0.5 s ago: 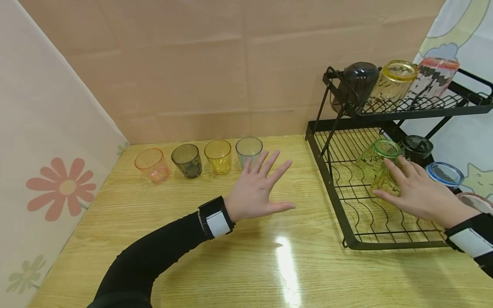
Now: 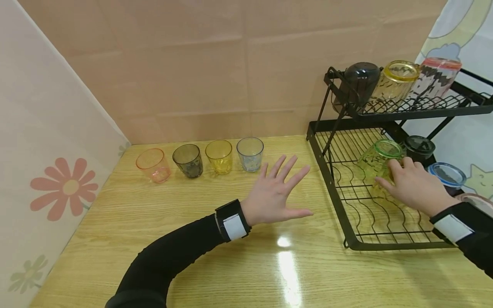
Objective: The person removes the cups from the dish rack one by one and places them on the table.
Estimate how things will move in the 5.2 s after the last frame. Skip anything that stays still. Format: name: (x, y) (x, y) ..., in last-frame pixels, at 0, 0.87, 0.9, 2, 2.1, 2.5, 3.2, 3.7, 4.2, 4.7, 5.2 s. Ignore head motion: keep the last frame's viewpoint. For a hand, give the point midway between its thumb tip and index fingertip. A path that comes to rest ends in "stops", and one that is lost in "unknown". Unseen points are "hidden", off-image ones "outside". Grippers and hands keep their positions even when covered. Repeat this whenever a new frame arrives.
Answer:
tall yellow glass: (384, 185) (394, 180) (394, 179) (323, 175) (317, 176) (298, 179) (260, 204) (222, 210) (183, 202) (166, 196) (158, 193)
left hand: (315, 191) (344, 199) (345, 199) (308, 159) (304, 158) (288, 160) (258, 183) (228, 194) (190, 192) (170, 188) (163, 186)
right hand: (392, 180) (405, 164) (405, 163) (333, 159) (324, 161) (304, 166) (289, 207) (309, 201) (323, 191) (334, 183) (342, 176)

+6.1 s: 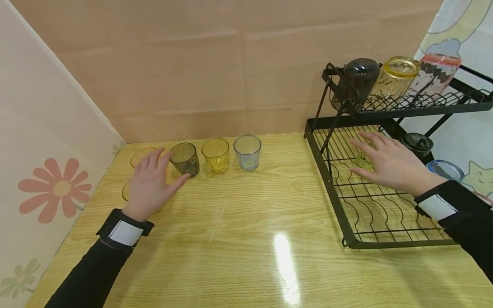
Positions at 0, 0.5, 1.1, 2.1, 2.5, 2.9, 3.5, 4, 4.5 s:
tall green glass: (366, 159) (366, 159) (366, 159) (369, 161) (370, 160) (376, 156) (366, 160) (348, 164) (321, 168)
left hand: (180, 166) (217, 163) (265, 172) (305, 185) (316, 192) (329, 191) (344, 182) (332, 154) (307, 151)
right hand: (357, 156) (360, 148) (366, 137) (373, 143) (377, 142) (386, 136) (379, 142) (363, 144) (331, 152)

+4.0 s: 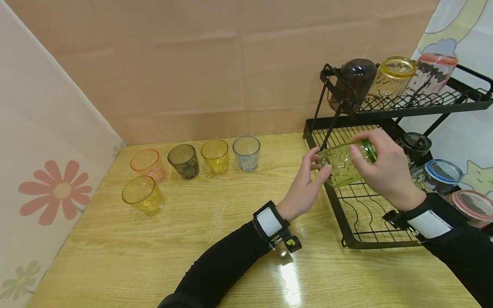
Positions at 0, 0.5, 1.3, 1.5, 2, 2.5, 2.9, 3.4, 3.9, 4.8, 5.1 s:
tall green glass: (345, 163) (318, 168) (271, 208) (245, 209) (203, 200) (188, 188) (183, 186) (178, 186) stops
tall pink glass: (470, 208) (470, 208) (470, 208) (470, 208) (470, 208) (470, 208) (470, 208) (470, 208) (470, 208) (470, 208) (439, 209)
left hand: (330, 154) (305, 151) (272, 187) (252, 191) (217, 190) (201, 182) (196, 179) (195, 174) (213, 164) (298, 174) (313, 184)
right hand: (361, 144) (329, 152) (309, 204) (317, 201) (358, 200) (397, 184) (420, 177) (442, 182) (450, 187) (455, 190) (456, 195)

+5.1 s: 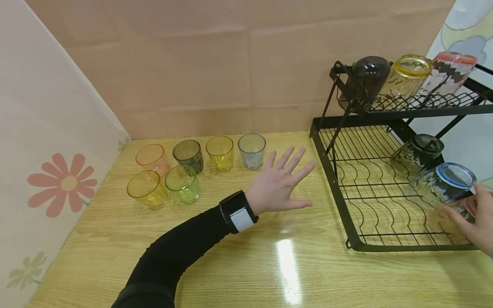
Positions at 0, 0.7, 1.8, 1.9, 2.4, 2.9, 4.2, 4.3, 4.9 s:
tall pink glass: (456, 217) (450, 219) (369, 186) (369, 184) (342, 183) (307, 182) (228, 187) (226, 186) (219, 181)
left hand: (319, 184) (342, 193) (343, 163) (337, 160) (318, 157) (306, 165) (247, 181) (244, 180) (235, 177)
right hand: (468, 201) (463, 199) (384, 167) (379, 165) (356, 162) (319, 177) (377, 187) (384, 184) (419, 161)

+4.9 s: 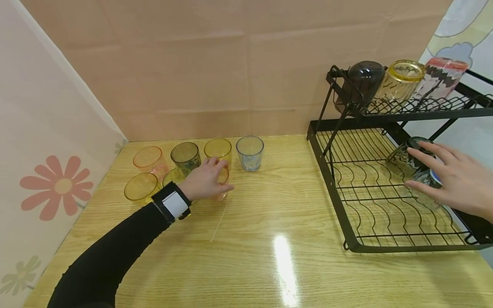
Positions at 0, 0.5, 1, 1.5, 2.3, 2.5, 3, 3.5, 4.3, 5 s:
tall blue glass: (428, 186) (428, 186) (428, 186) (428, 186) (428, 186) (428, 186) (425, 185) (429, 185) (414, 174) hidden
left hand: (234, 179) (231, 178) (235, 174) (271, 168) (326, 177) unknown
right hand: (413, 162) (426, 156) (437, 152) (445, 150) (429, 162) (430, 164) (432, 176) (433, 170) (414, 157) (349, 153)

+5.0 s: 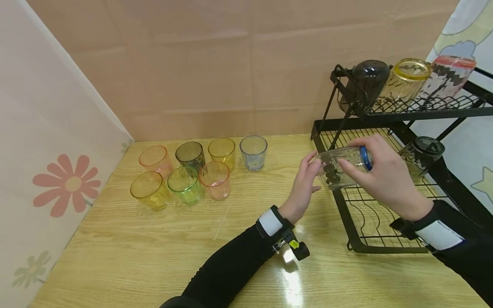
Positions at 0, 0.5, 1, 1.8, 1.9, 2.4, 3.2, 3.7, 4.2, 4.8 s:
tall blue glass: (344, 166) (323, 169) (304, 183) (270, 195) (268, 193) (259, 183) (247, 173) stops
left hand: (324, 155) (317, 152) (301, 163) (288, 183) (286, 184) (277, 180) (271, 177) (295, 177) (325, 184) (336, 192)
right hand: (352, 152) (332, 157) (330, 184) (382, 169) (387, 166) (402, 153) (420, 139) (422, 135) (426, 130) (415, 138)

